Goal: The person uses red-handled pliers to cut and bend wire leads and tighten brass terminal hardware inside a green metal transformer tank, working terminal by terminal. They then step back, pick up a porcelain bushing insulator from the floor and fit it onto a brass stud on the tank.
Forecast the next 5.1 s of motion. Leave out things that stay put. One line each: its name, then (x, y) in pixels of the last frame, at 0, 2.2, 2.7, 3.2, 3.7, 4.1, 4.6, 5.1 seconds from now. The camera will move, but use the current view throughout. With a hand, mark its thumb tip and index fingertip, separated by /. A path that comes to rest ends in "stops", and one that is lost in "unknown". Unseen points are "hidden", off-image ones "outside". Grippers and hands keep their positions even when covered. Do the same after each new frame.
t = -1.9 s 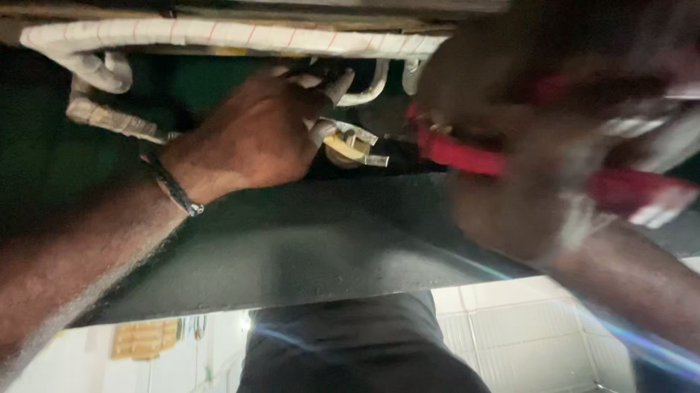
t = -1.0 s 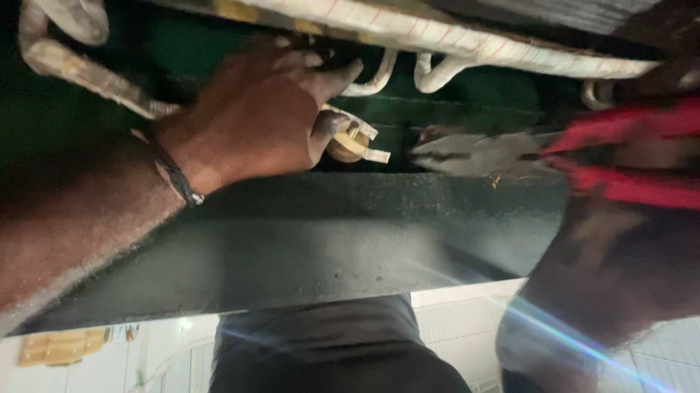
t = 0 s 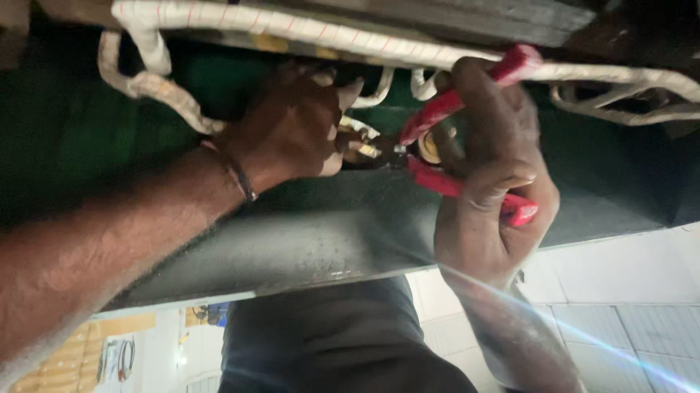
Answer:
red-handled pliers: (427, 153) (426, 113) (413, 125) (380, 123) (530, 216) (578, 363) (469, 286) (371, 210)
left hand: (352, 147)/(353, 80) (344, 76)/(332, 68) unknown
right hand: (542, 145)/(478, 59) (381, 112)/(405, 94) (383, 122)/(389, 107) (344, 154)/(345, 111) (527, 251)/outside outside (485, 302)/(508, 288) (401, 199)/(388, 198)

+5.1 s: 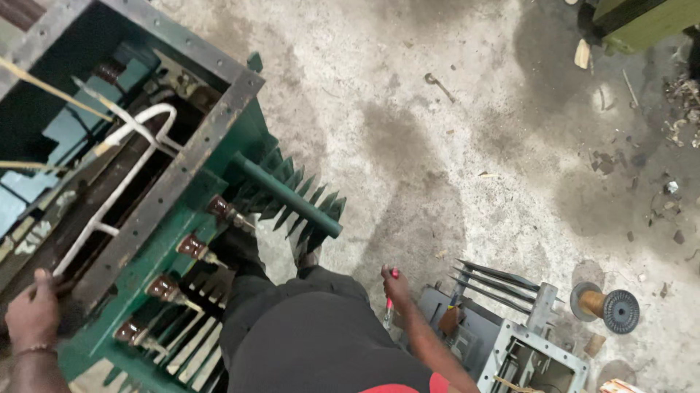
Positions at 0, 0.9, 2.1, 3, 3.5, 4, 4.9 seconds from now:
red-handled pliers: (390, 297) (383, 286) (317, 196) (299, 185) (299, 185) hidden hidden
left hand: (43, 266)/(48, 278) (63, 263)/(79, 271) (188, 193)/(164, 178) (170, 215)/(143, 220) unknown
right hand: (380, 260)/(379, 274) (373, 258)/(371, 270) (306, 194)/(315, 182) (330, 186)/(334, 170) (460, 232)/(464, 241) (482, 118)/(481, 127) outside

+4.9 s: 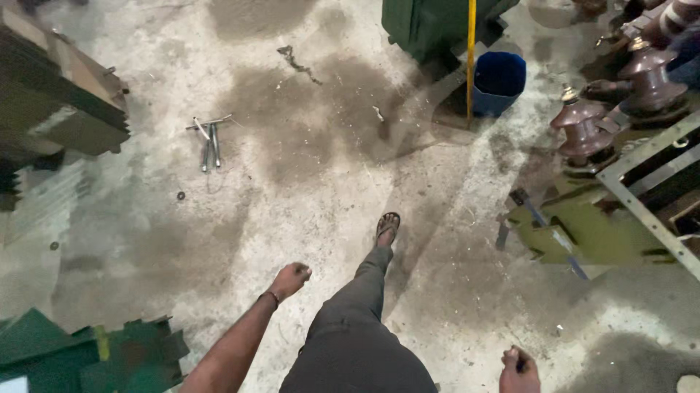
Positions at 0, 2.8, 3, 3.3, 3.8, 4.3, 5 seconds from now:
left hand: (314, 270)/(309, 269) (624, 61)/(611, 59) (622, 63)/(604, 62) (621, 57)/(614, 54) (614, 56)/(623, 51) (625, 56)/(629, 53) (615, 59)/(610, 53)

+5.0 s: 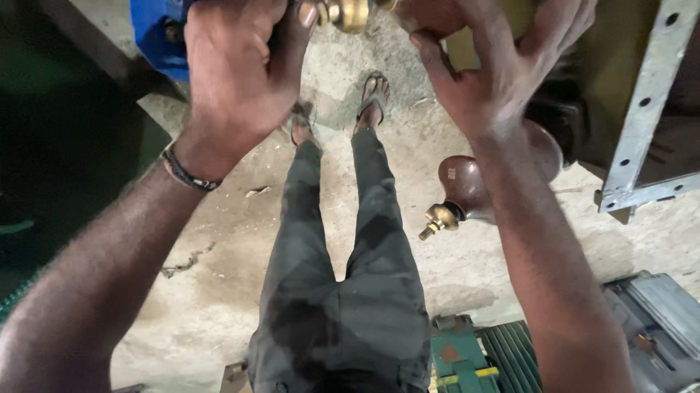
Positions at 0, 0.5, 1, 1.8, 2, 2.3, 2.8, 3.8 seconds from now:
left hand: (303, 11)/(286, 32) (299, 30)/(284, 14) (296, 22)/(287, 18) (258, 227)/(254, 230) (250, 230)/(248, 232) (213, 233)/(210, 233) outside outside
right hand: (432, 42)/outside (438, 95)/(472, 96) (322, 68)/(290, 39) (314, 34)/(298, 22) (305, 28)/(294, 17) (309, 22)/(297, 12) (304, 16)/(293, 14) (318, 44)/(295, 37)

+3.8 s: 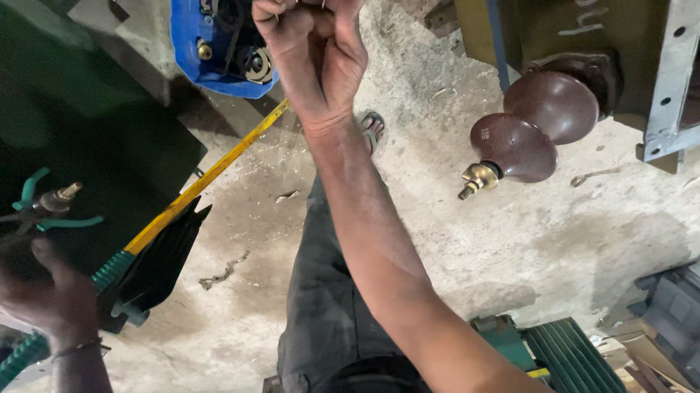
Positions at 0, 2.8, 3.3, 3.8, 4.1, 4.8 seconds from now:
left hand: (44, 255)/(40, 248) (353, 18)/outside (335, 9)/outside outside/(319, 10) (322, 2)/outside outside
right hand: outside (322, 29)/(304, 9) (325, 36)/(319, 20) (340, 141)/(337, 135) (353, 202)/(354, 193) (357, 208)/(360, 201)

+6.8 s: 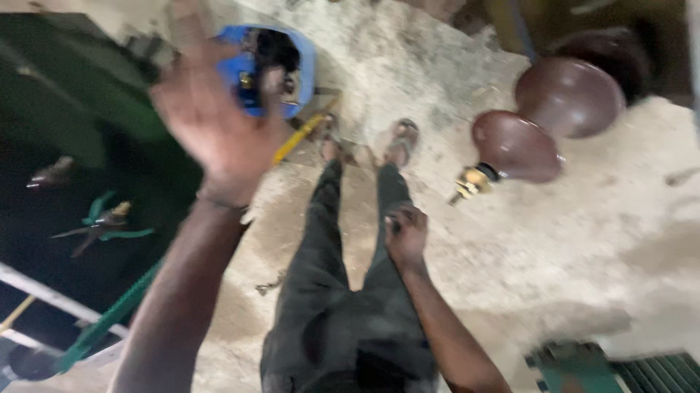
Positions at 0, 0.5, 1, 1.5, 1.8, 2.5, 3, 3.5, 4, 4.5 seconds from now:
left hand: (267, 79)/(214, 35) (286, 102)/(234, 48) (335, 181)/(315, 150) (365, 184)/(355, 156) (384, 250)/(379, 233) (379, 234)/(376, 219) (378, 222)/(377, 210) (371, 217)/(369, 206) stops
right hand: (389, 220)/(391, 214) (397, 221)/(400, 213) (406, 221)/(409, 214) stops

